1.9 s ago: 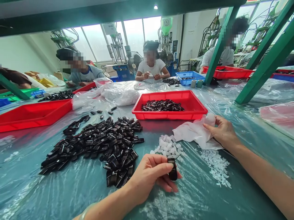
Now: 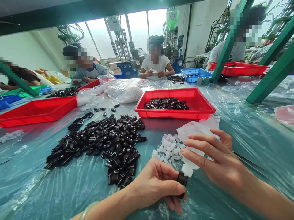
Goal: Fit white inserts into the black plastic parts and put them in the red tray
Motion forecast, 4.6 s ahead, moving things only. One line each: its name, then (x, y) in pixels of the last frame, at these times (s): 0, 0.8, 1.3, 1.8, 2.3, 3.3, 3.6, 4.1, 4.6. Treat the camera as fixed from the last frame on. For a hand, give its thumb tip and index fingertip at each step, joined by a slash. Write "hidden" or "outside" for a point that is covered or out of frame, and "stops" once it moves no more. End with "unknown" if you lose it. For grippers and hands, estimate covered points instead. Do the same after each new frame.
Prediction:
small translucent glue bottle: (193, 159) (194, 161) (193, 160) (191, 160) (192, 162) (215, 122) (213, 123) (214, 121) (214, 121)
black plastic part: (181, 185) (182, 187) (182, 187) (184, 189) (184, 189) (183, 185) (181, 182) (179, 177) (180, 178)
left hand: (188, 190)/(190, 197) (189, 190)/(191, 199) (189, 191)/(192, 200) (191, 195)/(193, 202) (191, 197)/(194, 204) (191, 195)/(191, 193) (192, 192)/(190, 190) (190, 186)/(187, 184) (187, 186)/(187, 181)
right hand: (198, 156)/(184, 155) (199, 159)/(184, 159) (196, 160)/(182, 158) (196, 157)/(183, 157) (198, 155)/(184, 158) (209, 121)/(209, 122) (209, 122)/(208, 121) (189, 147)/(187, 148) (184, 154)/(182, 159)

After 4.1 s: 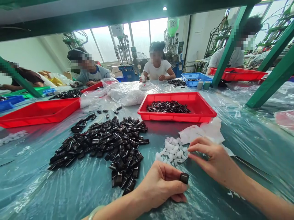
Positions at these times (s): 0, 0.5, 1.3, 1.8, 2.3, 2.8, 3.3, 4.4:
left hand: (195, 188)/(192, 187) (192, 189)/(192, 184) (188, 187)/(191, 192) (190, 185)/(192, 190) stops
right hand: (193, 150)/(191, 151) (187, 157)/(185, 162) (188, 176)/(187, 184) (190, 177)/(189, 190) (187, 178)/(193, 194) (213, 155)/(215, 163) (203, 150)/(205, 158) (190, 173)/(186, 184)

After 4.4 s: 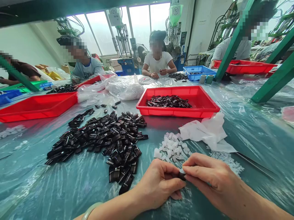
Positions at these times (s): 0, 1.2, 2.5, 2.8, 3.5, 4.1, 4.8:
small translucent glue bottle: (219, 119) (219, 119) (219, 119) (219, 119) (215, 124) (211, 130) (191, 157)
black plastic part: hidden hidden (176, 166) (176, 167) (170, 163) (180, 178) (182, 181)
left hand: (189, 183)/(189, 188) (173, 95)/(171, 95) (179, 157)/(180, 168) (176, 158)/(175, 172) (171, 157)/(173, 171) (186, 180)/(187, 180) (189, 188)/(188, 190)
right hand: (189, 170)/(184, 181) (186, 163)/(180, 162) (185, 176)/(178, 178) (189, 164)/(185, 165) unknown

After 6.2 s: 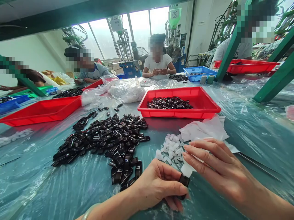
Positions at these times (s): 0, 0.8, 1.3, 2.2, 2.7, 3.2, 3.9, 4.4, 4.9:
small translucent glue bottle: (192, 161) (194, 165) (194, 164) (193, 160) (194, 154) (208, 138) (223, 121) stops
black plastic part: (183, 185) (184, 186) (183, 186) (183, 184) (182, 181) stops
small white insert: hidden hidden hidden hidden hidden hidden hidden (185, 158) (180, 174)
left hand: (191, 190)/(192, 197) (190, 193)/(192, 198) (191, 191)/(191, 197) (192, 194)/(191, 193) (191, 192)/(189, 187) (191, 186)/(188, 182) (191, 186)/(189, 182) (192, 187)/(189, 183) (189, 186)/(190, 186)
right hand: (204, 167)/(183, 157) (202, 167)/(187, 161) (207, 169)/(185, 161) (199, 158)/(185, 156) (200, 150)/(188, 146) unknown

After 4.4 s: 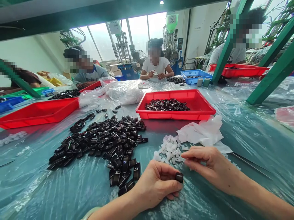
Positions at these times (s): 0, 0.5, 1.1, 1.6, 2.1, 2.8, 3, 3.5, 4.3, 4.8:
black plastic part: (179, 178) (178, 179) (178, 179) (178, 179) (178, 179) (177, 179) (177, 179) (177, 179) (182, 184) (184, 187)
small white insert: (182, 159) (177, 174) (178, 174) (178, 174) (178, 174) (177, 169) (177, 170) (177, 169) (184, 181) (185, 183)
left hand: (189, 187)/(186, 184) (186, 186)/(187, 186) (187, 185)/(187, 187) (186, 185)/(187, 188) (186, 186)/(186, 188) (185, 181)/(181, 182) (185, 181)/(181, 183) (185, 178)/(181, 183) (189, 193)/(193, 190) (188, 195)/(195, 199)
right hand: (187, 160)/(182, 164) (179, 175)/(175, 181) (183, 175)/(177, 184) (182, 174)/(182, 191) (186, 175)/(183, 186) (205, 154)/(207, 162) (213, 155)/(216, 162) (205, 153)/(210, 160) (184, 178)/(188, 183) (184, 180)/(185, 181)

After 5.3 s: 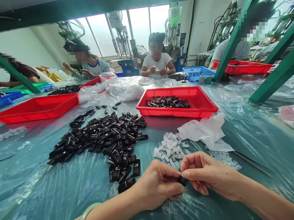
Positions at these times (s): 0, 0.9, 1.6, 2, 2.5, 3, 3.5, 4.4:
small translucent glue bottle: (220, 120) (220, 120) (220, 120) (220, 120) (220, 120) (210, 128) (199, 136) (187, 158)
black plastic part: hidden hidden (146, 159) (171, 162) (169, 167) (169, 170) (172, 173) (176, 180)
left hand: (189, 189)/(193, 193) (166, 115)/(163, 112) (149, 160)/(152, 164) (174, 153)/(177, 167) (171, 161)/(175, 174) (171, 162)/(176, 174) (180, 183)/(181, 180) (180, 188)/(183, 189)
right hand: (182, 176)/(184, 176) (178, 163)/(177, 170) (176, 165)/(176, 171) (178, 162)/(177, 172) (211, 130)/(219, 117) unknown

